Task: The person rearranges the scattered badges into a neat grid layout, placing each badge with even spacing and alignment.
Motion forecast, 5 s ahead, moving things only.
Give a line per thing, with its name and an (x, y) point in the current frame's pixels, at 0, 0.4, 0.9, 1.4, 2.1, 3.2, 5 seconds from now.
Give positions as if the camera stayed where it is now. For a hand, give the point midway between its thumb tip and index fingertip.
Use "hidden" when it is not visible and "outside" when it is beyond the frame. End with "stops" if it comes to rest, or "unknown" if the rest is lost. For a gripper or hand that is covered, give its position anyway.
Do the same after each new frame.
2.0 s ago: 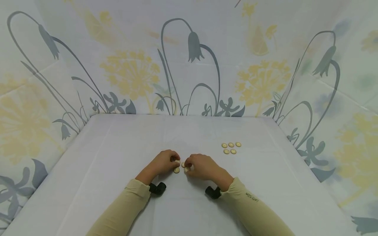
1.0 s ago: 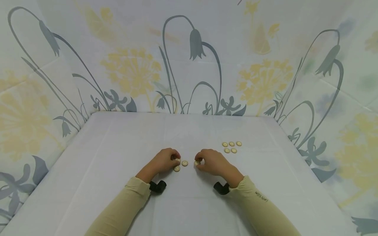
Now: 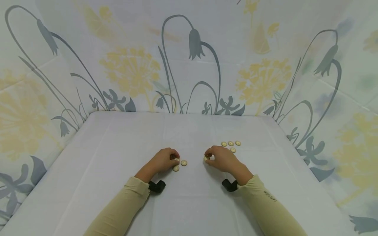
round gold-rimmed badge: (206, 159) (213, 155) (224, 151) (230, 150) (237, 148) (240, 149) hidden
right hand: (207, 159) (214, 156) (225, 152) (231, 149) (237, 147) (241, 148) (230, 146)

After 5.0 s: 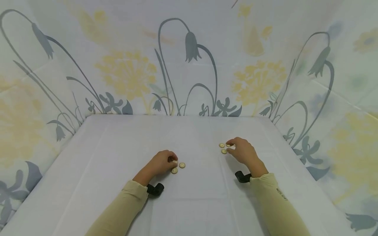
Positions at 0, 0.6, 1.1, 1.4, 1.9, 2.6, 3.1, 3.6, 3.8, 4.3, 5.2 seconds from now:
round gold-rimmed badge: (182, 165) (182, 165) (182, 165) (182, 165) (182, 165) (182, 165) (181, 164) (181, 164) (182, 164) (186, 162) (201, 159)
right hand: (228, 147) (217, 149) (210, 151) (206, 153) (198, 157) (187, 162) (183, 164) (182, 164) (183, 164) (187, 162) (202, 159)

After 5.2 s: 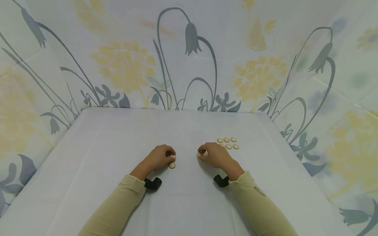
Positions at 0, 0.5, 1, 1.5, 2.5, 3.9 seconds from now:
round gold-rimmed badge: (200, 155) (206, 153) (213, 153) (221, 152) (235, 152) (238, 152)
right hand: (200, 154) (207, 153) (213, 152) (221, 151) (235, 150) (238, 152)

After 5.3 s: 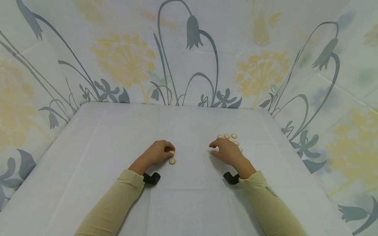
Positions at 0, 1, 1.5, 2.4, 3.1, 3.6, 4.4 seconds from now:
round gold-rimmed badge: (172, 161) (172, 161) (172, 161) (172, 162) (177, 162) (183, 158) (199, 153)
right hand: (212, 150) (189, 155) (181, 158) (175, 162) (179, 163) (185, 159) (201, 152)

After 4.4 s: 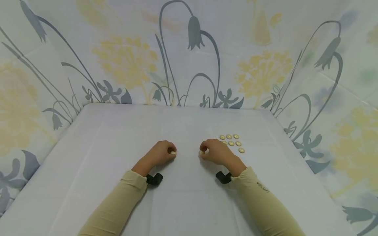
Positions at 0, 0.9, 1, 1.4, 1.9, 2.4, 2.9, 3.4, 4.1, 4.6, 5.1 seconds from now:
round gold-rimmed badge: (201, 153) (213, 151) (214, 151) (220, 151) (226, 150) (232, 149) stops
round gold-rimmed badge: (173, 153) (173, 152) (173, 152) (173, 153) (173, 152) (173, 152) (173, 152) (174, 153) (175, 153) (180, 153) (189, 152)
left hand: (177, 153) (177, 153) (177, 153) (177, 153) (177, 153) (177, 153) (177, 153) (177, 153) (178, 153) (184, 154) (192, 153)
right hand: (203, 153) (214, 151) (215, 151) (220, 150) (227, 149) (233, 148) stops

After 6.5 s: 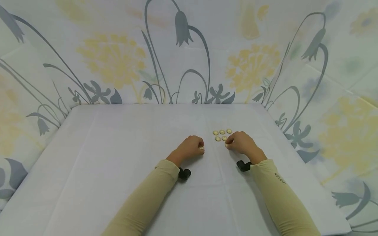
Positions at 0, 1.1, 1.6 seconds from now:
round gold-rimmed badge: (201, 147) (215, 145) hidden
left hand: (205, 148) (217, 146) unknown

